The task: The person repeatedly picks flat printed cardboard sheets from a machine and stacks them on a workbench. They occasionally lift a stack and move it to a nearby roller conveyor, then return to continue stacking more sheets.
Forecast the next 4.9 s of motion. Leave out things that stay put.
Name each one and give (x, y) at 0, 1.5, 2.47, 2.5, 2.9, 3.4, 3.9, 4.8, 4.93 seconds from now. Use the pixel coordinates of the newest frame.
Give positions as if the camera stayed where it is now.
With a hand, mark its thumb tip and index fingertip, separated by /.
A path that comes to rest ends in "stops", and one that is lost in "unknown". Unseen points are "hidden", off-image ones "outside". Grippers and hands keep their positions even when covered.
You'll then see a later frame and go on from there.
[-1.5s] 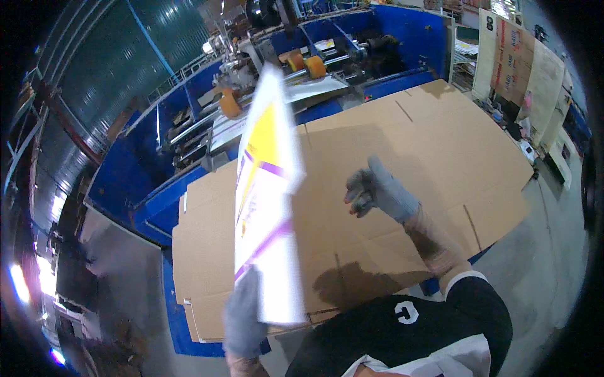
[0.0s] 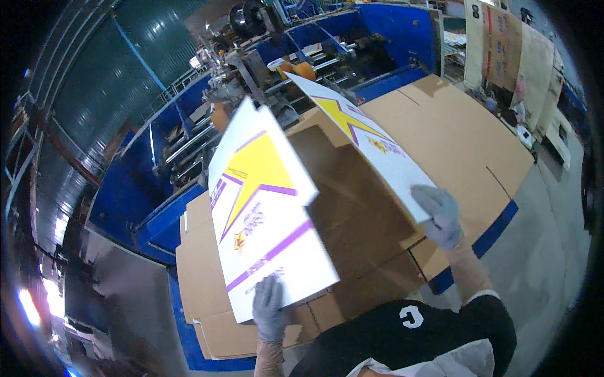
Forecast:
star-printed cardboard box blank: (330, 193) (327, 237) (340, 192) (340, 192) (340, 192) (340, 192) hidden hidden hidden
star-printed cardboard box blank: (439, 156) (439, 156) (423, 325) (422, 325) (451, 362) (443, 297) (413, 292) (445, 296) (444, 292)
left hand: (279, 300)/(280, 285) (294, 354)/(279, 345) outside outside outside outside/(359, 373) outside (362, 343)/(371, 327) (357, 339)/(367, 323)
right hand: (425, 212)/(418, 192) (407, 205)/(403, 190) (465, 280)/(464, 272) (464, 281)/(462, 273) (481, 257)/(449, 274) (429, 248)/(404, 255) (550, 245)/(546, 240) (455, 286)/(448, 280) (454, 281)/(445, 275)

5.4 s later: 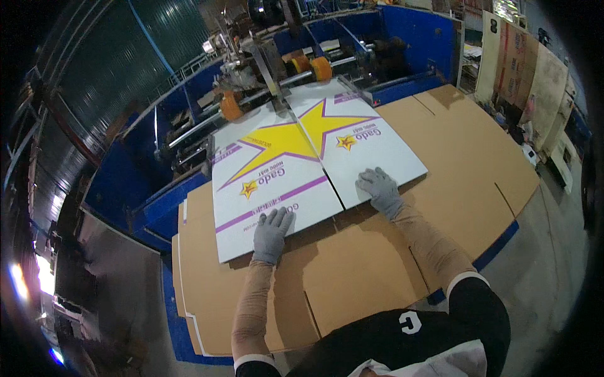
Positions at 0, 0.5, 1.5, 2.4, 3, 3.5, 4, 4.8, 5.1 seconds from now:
star-printed cardboard box blank: (310, 156) (281, 110) (281, 110) (281, 110) hidden hidden hidden hidden hidden
star-printed cardboard box blank: (359, 245) (359, 245) (329, 209) (348, 208) (320, 193) (325, 173) (310, 171) (313, 186) (301, 156)
left hand: (279, 230)/(289, 214) (294, 235)/(291, 219) (203, 323)/(190, 318) (261, 300)/(267, 280) (156, 267)/(150, 264) (188, 271)/(179, 261) (264, 271)/(274, 253) (275, 252)/(278, 229) (250, 359)/(232, 346)
right hand: (371, 191)/(358, 184) (375, 160)/(374, 148) (413, 231)/(418, 221) (333, 151)/(314, 160) (473, 243)/(477, 242) (441, 220)/(449, 210) (368, 241)/(356, 232) (374, 211)/(371, 192) (400, 247)/(403, 230)

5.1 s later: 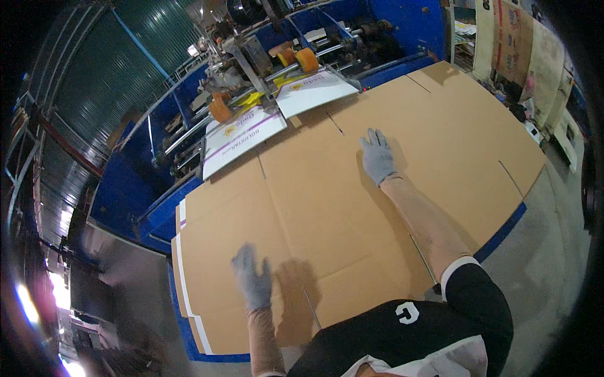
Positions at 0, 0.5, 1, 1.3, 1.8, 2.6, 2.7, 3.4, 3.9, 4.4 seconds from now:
star-printed cardboard box blank: (340, 207) (340, 207) (328, 184) (332, 179) (366, 155) (347, 157) (339, 156) (328, 137) (300, 103) (277, 79)
left hand: (262, 260)/(247, 248) (227, 311)/(221, 317) (240, 313)/(233, 308) (235, 289)/(220, 275) (321, 246)/(318, 226) (209, 244)/(200, 238) (217, 243)/(210, 235) (309, 221)/(314, 201) (280, 156)/(278, 140) (245, 263)/(226, 271)
right hand: (365, 152)/(362, 139) (386, 171)/(382, 160) (404, 167)/(402, 157) (385, 127)/(377, 149) (344, 105)/(330, 115) (527, 147)/(523, 145) (508, 132)/(507, 128) (396, 166)/(381, 161) (349, 104)/(337, 99) (369, 93)/(367, 88)

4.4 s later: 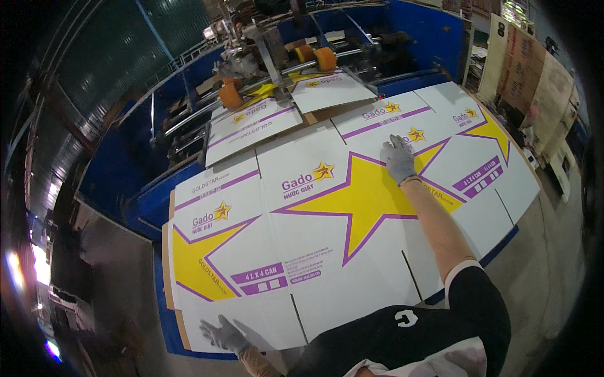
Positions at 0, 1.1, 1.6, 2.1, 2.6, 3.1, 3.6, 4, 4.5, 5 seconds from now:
star-printed cardboard box blank: (344, 207) (317, 229) (367, 256) (312, 131) outside hidden outside outside outside outside
left hand: (222, 317)/(202, 321) (257, 337)/(253, 326) (236, 329)/(241, 312) (232, 262)/(247, 246) outside outside outside outside outside outside
right hand: (387, 152)/(386, 144) (368, 273)/(358, 254) (466, 236)/(481, 231) (527, 222)/(540, 212) unknown

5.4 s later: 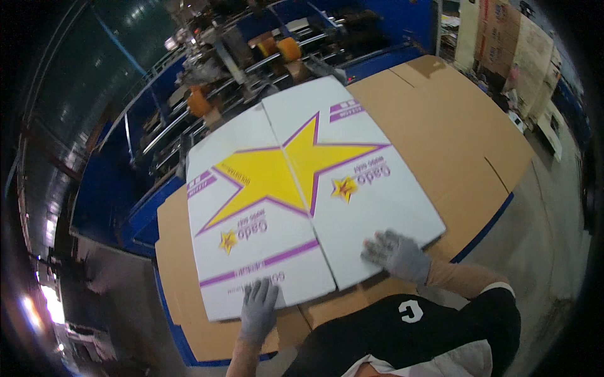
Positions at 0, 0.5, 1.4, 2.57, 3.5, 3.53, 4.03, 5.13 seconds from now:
star-printed cardboard box blank: (302, 193) (302, 173) (313, 162) (291, 152) (266, 114) (265, 112) (255, 101) (255, 101)
star-printed cardboard box blank: (439, 146) (439, 146) (439, 146) (439, 146) (439, 146) (439, 146) (439, 146) (325, 204)
left hand: (272, 306)/(275, 288) (273, 139)/(287, 144) (284, 144)/(291, 148) (318, 252)/(305, 223) (258, 225)/(240, 210) (254, 238)/(237, 225) (224, 337)/(218, 343) (219, 339)/(221, 329)
right hand: (381, 261)/(366, 253) (361, 131)/(364, 129) (367, 137)/(377, 152) (394, 233)/(381, 207) (347, 116)/(346, 105) (345, 111)/(345, 101) (378, 152)/(379, 142) (376, 212)/(376, 202)

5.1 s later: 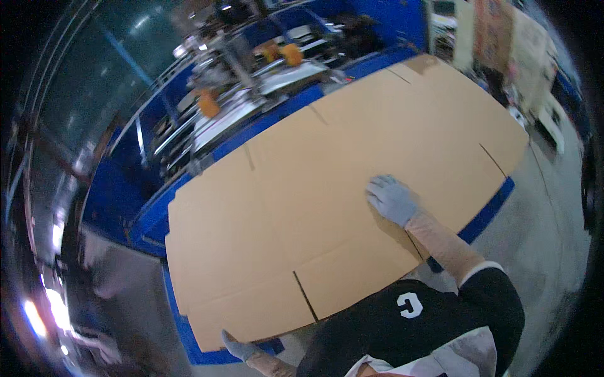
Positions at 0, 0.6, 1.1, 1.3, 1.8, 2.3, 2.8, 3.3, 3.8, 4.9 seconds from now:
star-printed cardboard box blank: (326, 198) (347, 185) (349, 181) (362, 177) (349, 185) (329, 194) (332, 182) (320, 178) (311, 189) (310, 198)
left hand: (222, 333)/(224, 323) (218, 286)/(203, 278) (303, 278)/(305, 250) (332, 280)/(341, 259) (260, 289)/(249, 276) (200, 300)/(194, 295) (321, 271)/(327, 254) (312, 269)/(319, 253) (314, 284)/(314, 260) (303, 140)/(306, 144)
right hand: (372, 197)/(372, 188) (357, 188)/(359, 185) (376, 112)/(351, 136) (350, 118)/(337, 132) (437, 172)/(436, 166) (507, 177)/(504, 171) (430, 191)/(417, 177) (404, 218)/(389, 209) (402, 240)/(388, 231) (355, 100)/(359, 108)

